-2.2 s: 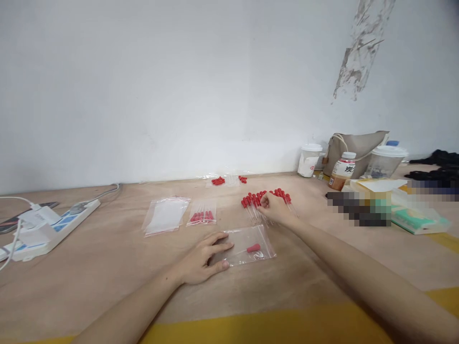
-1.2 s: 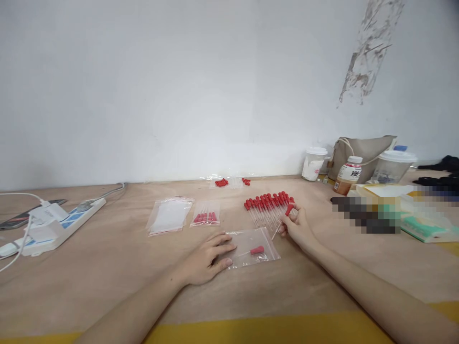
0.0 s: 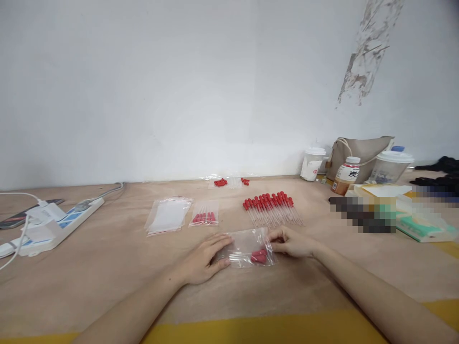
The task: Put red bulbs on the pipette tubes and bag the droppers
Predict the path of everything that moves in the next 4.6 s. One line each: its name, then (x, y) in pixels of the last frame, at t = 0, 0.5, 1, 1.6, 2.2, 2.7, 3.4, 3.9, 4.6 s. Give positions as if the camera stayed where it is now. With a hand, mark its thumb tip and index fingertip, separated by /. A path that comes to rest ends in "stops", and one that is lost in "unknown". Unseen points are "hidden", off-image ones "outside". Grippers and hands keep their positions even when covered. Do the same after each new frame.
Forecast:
red-bulb dropper: hidden hidden (276, 197) (284, 226) (280, 228) (255, 245) (250, 249) stops
right hand: (266, 247)/(264, 251) (271, 199)/(271, 197) (272, 190)/(272, 192) (293, 212)/(297, 212) (290, 216)/(295, 216) (268, 241)/(268, 239) (273, 220)/(273, 221) (267, 206)/(268, 198) (281, 217)/(288, 201)

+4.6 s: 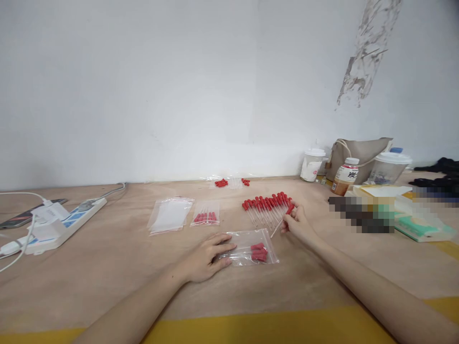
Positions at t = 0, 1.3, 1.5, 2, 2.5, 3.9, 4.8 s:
red-bulb dropper: (283, 221) (251, 241) (249, 241) (249, 241) (249, 241) hidden hidden
right hand: (282, 216)/(288, 201) (268, 231)/(267, 234) (272, 215)/(272, 214) (261, 205)/(264, 196) unknown

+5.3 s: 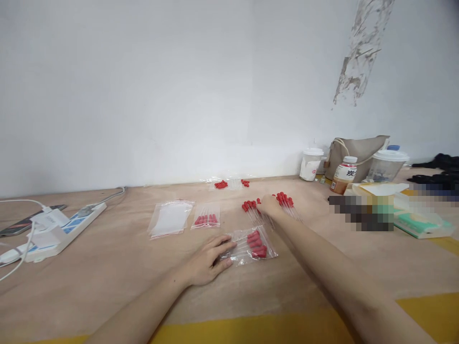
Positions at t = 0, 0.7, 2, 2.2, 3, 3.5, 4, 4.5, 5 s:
clear zip bag: (250, 246) (250, 246) (248, 230) (236, 208) (222, 213) stops
clear zip bag: hidden hidden (172, 214) (171, 215) (233, 230) (254, 250) stops
red-bulb dropper: hidden hidden hidden hidden hidden hidden (285, 226) (268, 243) (263, 243)
left hand: (231, 261)/(238, 244) (230, 261)/(239, 247) (193, 221)/(188, 215) (183, 225)/(176, 224) (210, 242)/(220, 228) (228, 267)/(239, 250) (228, 267)/(237, 246) stops

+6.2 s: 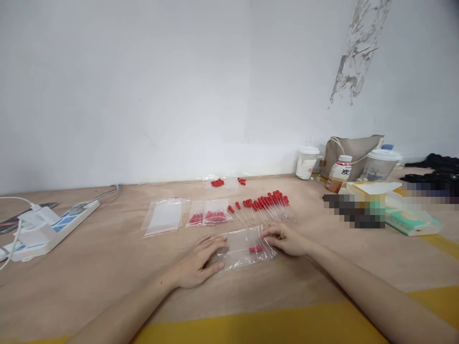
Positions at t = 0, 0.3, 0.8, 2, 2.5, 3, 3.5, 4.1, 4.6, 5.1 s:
red-bulb dropper: hidden hidden hidden (255, 243) (247, 248) stops
red-bulb dropper: hidden hidden hidden hidden hidden hidden hidden (280, 223) (272, 227) (260, 238)
left hand: (222, 265)/(230, 248) (222, 263)/(222, 260) (225, 261)/(232, 247) (224, 260)/(231, 242) stops
right hand: (264, 238)/(263, 243) (259, 212)/(261, 209) (249, 207)/(249, 199) (262, 243)/(263, 238) (259, 235)/(261, 242) (267, 230)/(267, 221) (255, 211)/(253, 208) (276, 207)/(276, 212) (272, 220)/(280, 218) (270, 236)/(268, 229)

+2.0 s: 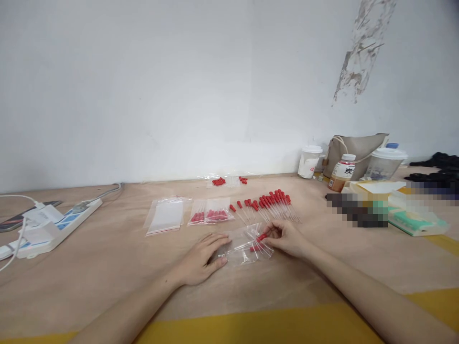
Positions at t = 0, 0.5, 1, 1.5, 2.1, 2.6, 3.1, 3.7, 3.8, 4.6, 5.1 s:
red-bulb dropper: (257, 242) (249, 247) (248, 248) (248, 248) (248, 248) (248, 248) (248, 248) hidden hidden hidden hidden
red-bulb dropper: hidden hidden hidden hidden (282, 222) (274, 226) (262, 237) (247, 244) (246, 240) stops
right hand: (264, 242)/(265, 238) (261, 234)/(263, 241) (269, 230)/(269, 220) (257, 210)/(255, 207) (278, 206)/(278, 211) (274, 219)/(282, 218) (272, 236)/(270, 228) (262, 237)/(263, 229) (264, 235)/(262, 226) (261, 208)/(261, 201) (275, 212)/(284, 202)

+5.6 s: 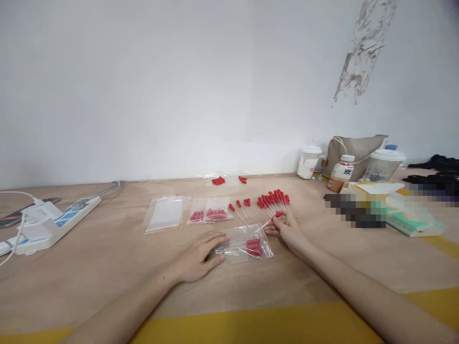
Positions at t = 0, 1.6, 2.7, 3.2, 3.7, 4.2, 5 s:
red-bulb dropper: (269, 223) (242, 233) (242, 233) hidden hidden hidden hidden
red-bulb dropper: hidden (255, 202) (267, 224) (246, 235) (244, 232) hidden hidden
right hand: (270, 218)/(277, 215) (254, 203)/(255, 193) (268, 220)/(275, 216) (260, 234)/(261, 225) (259, 228)/(261, 222) (256, 231)/(258, 226) (264, 221)/(265, 225)

